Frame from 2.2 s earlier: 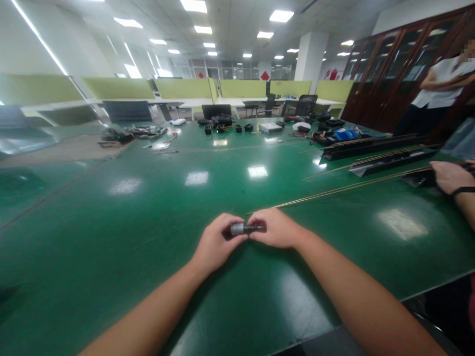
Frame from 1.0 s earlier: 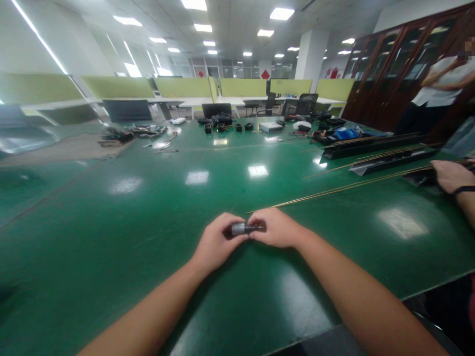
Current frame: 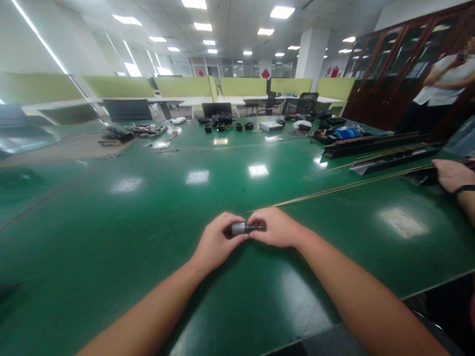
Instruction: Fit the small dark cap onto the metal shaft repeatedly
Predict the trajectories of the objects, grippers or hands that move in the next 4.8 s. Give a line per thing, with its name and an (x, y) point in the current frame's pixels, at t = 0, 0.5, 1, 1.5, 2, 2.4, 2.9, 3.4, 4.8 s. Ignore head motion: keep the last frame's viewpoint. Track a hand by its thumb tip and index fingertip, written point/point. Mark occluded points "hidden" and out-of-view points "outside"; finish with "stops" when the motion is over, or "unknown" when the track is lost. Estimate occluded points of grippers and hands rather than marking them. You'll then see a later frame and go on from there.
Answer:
right hand: (253, 235)/(248, 230) (253, 234)/(247, 230) (255, 234)/(248, 230) (255, 234)/(249, 229) (253, 233)/(252, 229) (254, 231)/(254, 228) (257, 230)/(257, 227) (258, 229)/(258, 226) (260, 227)/(261, 223)

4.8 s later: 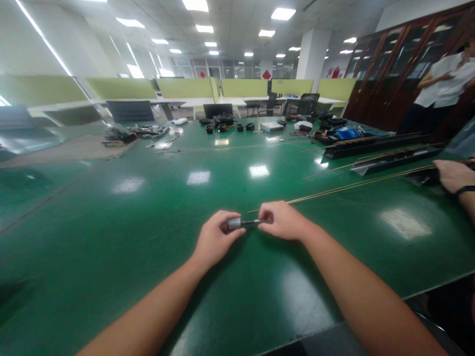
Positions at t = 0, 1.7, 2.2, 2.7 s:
small silver and black cylindrical part with metal shaft: (238, 223) (136, 245) (90, 275) outside
left hand: (244, 229)/(240, 218) (164, 243)/(159, 237) unknown

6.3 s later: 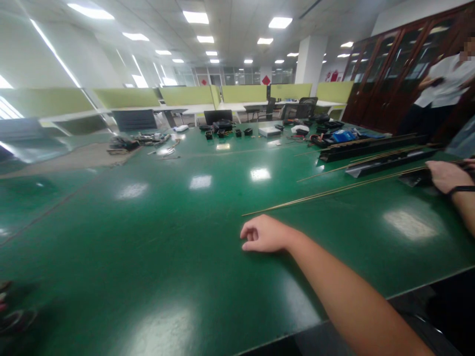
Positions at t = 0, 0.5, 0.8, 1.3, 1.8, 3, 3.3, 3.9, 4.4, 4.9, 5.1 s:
small silver and black cylindrical part with metal shaft: (18, 321) (152, 275) (198, 259) (248, 241) (245, 240) (247, 234) (244, 233) (238, 235) stops
right hand: (244, 250)/(241, 241) (244, 250)/(241, 241) (243, 250)/(241, 241) (255, 239)/(248, 232) (254, 239)/(249, 234) (254, 237)/(249, 233) (252, 238)/(249, 233) (254, 239)/(248, 233) (249, 242)/(245, 235) stops

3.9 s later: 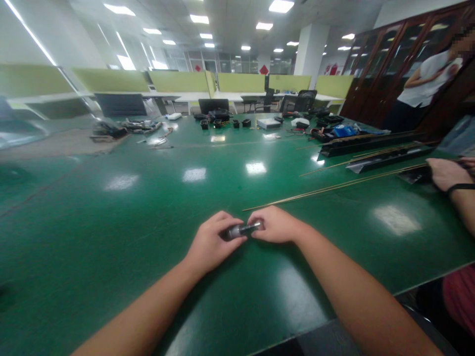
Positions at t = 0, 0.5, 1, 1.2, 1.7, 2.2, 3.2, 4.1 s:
left hand: (243, 236)/(244, 226) (242, 235)/(245, 226) (245, 234)/(239, 227) (245, 234)/(239, 227) (245, 236)/(243, 226) (243, 235)/(243, 225) (241, 232)/(241, 221) (238, 229)/(238, 218)

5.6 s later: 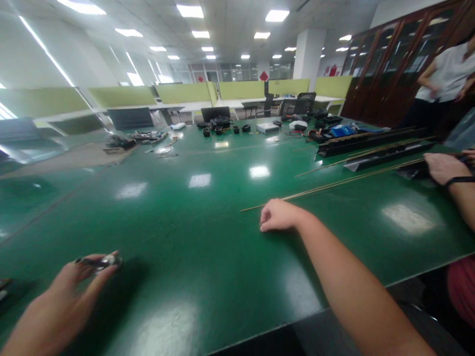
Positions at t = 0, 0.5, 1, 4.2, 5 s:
small silver and black cylindrical part with metal shaft: hidden hidden (15, 332) (152, 236) (244, 225)
right hand: (263, 232)/(262, 228) (262, 233)/(262, 229) (248, 236)/(248, 232) (249, 239)/(242, 223) (255, 237)/(244, 217)

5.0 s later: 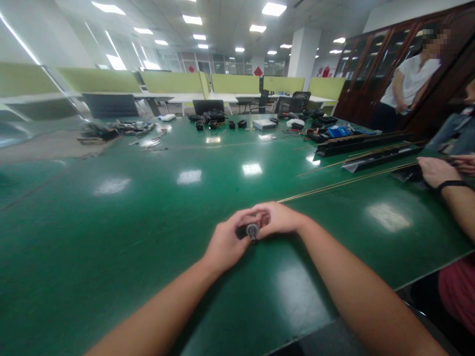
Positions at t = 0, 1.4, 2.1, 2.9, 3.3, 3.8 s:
small silver and black cylindrical part with metal shaft: (252, 230) (251, 224) (250, 223) (248, 220) (240, 218) (243, 221)
left hand: (253, 235)/(258, 212) (258, 231)/(253, 212) (255, 229)/(253, 219) (251, 226)/(249, 216) (241, 224)/(243, 211) (245, 227)/(246, 216)
right hand: (258, 241)/(246, 220) (254, 238)/(246, 220) (252, 238)/(245, 221) (253, 237)/(245, 218) (253, 231)/(247, 202) (253, 229)/(247, 219)

